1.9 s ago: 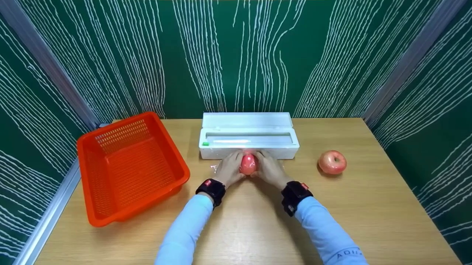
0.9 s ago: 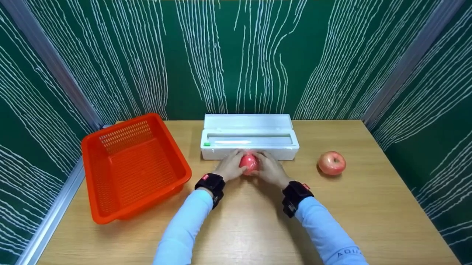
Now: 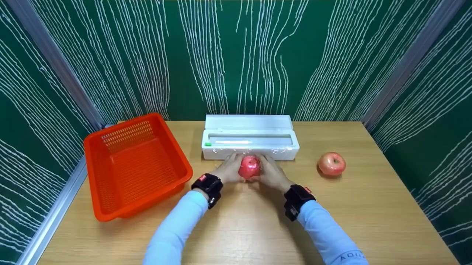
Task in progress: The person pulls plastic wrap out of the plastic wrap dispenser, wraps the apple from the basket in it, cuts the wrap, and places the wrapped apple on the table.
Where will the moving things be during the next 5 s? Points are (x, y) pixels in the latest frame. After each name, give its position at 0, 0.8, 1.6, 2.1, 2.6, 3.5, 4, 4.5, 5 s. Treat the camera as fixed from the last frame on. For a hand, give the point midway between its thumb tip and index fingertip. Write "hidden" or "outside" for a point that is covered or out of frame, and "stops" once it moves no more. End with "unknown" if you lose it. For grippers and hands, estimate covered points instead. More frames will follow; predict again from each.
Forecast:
clear plastic wrap sheet: (249, 169) (236, 159) (223, 144) stops
left hand: (254, 166) (223, 146) (221, 146) (222, 145) (222, 144) (220, 145) (220, 147) (225, 144) (226, 137)
right hand: (261, 164) (254, 157) (231, 142) (223, 146) (221, 144) (223, 143) (231, 143) stops

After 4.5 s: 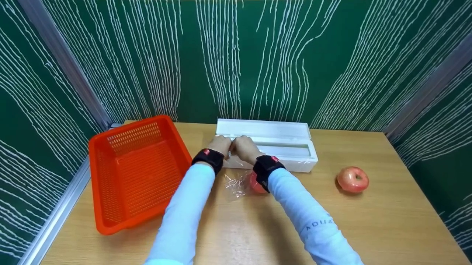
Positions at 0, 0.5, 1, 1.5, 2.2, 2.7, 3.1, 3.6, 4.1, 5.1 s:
left hand: (237, 152) (237, 143) (237, 143) (239, 142) (236, 142) (237, 143) (236, 143) (238, 142) (236, 142) (236, 151)
right hand: (243, 151) (246, 150) (254, 151) (263, 152) (271, 153) (285, 154) (296, 154) (302, 154) (310, 154) (292, 173)

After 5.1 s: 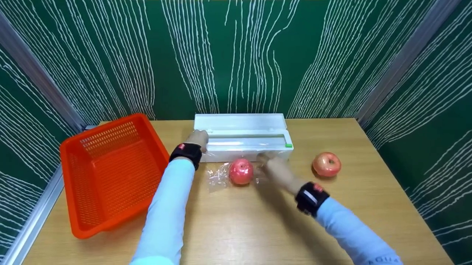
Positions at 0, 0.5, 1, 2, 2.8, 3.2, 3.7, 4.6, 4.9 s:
red apple: (240, 172) (243, 172) (245, 170) (255, 188) (261, 195) (260, 198) (254, 198) (245, 195) (250, 200)
clear plastic wrap sheet: (239, 173) (247, 172) (245, 172) (259, 187) (260, 202) (258, 202) (253, 201) (246, 198) (248, 204)
left hand: (214, 145) (252, 170) (254, 167) (265, 185) (245, 189) (246, 188) (250, 192) (260, 196) (255, 200)
right hand: (268, 162) (259, 186) (261, 189) (269, 186) (276, 188) (272, 193) (263, 193) (264, 196) (262, 199)

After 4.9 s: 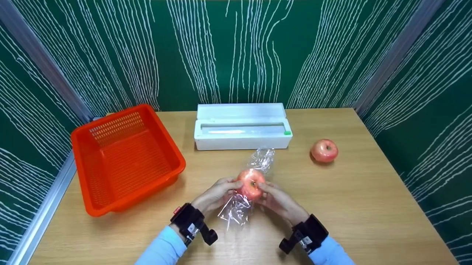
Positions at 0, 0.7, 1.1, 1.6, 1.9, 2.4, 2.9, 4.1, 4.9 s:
red apple: (251, 183) (251, 182) (257, 181) (263, 175) (268, 169) (265, 172) (262, 170) (246, 180) (247, 178)
clear plastic wrap sheet: (249, 185) (250, 184) (256, 181) (260, 175) (268, 169) (264, 173) (261, 170) (255, 178) (257, 175)
left hand: (255, 182) (254, 180) (244, 173) (233, 175) (229, 172) (228, 166) (233, 164) (243, 164) (250, 168)
right hand: (263, 181) (263, 180) (267, 176) (275, 171) (281, 166) (278, 169) (275, 167) (262, 176) (260, 174)

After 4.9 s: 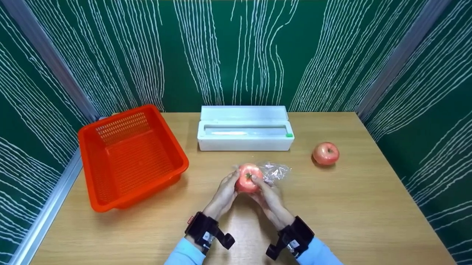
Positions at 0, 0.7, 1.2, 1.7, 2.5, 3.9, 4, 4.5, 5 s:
red apple: (249, 178) (243, 184) (237, 184) (238, 186) (241, 187) (235, 179) (236, 180) (240, 182) (243, 183)
clear plastic wrap sheet: (259, 176) (254, 178) (251, 179) (253, 183) (253, 183) (236, 180) (237, 181) (240, 182) (242, 183)
left hand: (252, 169) (255, 178) (248, 178) (248, 180) (250, 180) (244, 174) (244, 173) (247, 173) (249, 172)
right hand: (262, 175) (259, 179) (279, 175) (283, 172) (281, 169) (266, 167) (262, 169) (254, 176) (258, 177)

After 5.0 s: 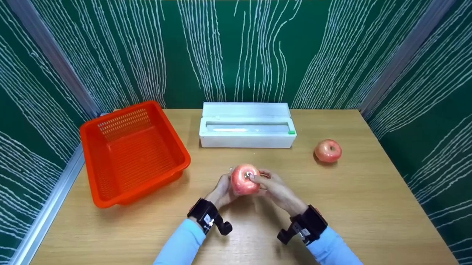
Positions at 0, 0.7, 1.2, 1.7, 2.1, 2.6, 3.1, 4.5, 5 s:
red apple: (246, 180) (246, 180) (250, 176) (249, 175) (249, 178) (246, 176) (246, 176) (245, 176) (262, 168)
clear plastic wrap sheet: (245, 180) (246, 180) (250, 176) (249, 175) (249, 178) (246, 176) (246, 176) (245, 176) (262, 168)
left hand: (251, 169) (251, 171) (253, 167) (252, 170) (252, 173) (249, 171) (243, 162) (245, 161) (251, 165)
right hand: (261, 174) (262, 176) (261, 175) (264, 172) (265, 174) (265, 173) (259, 173) (257, 175) (276, 168)

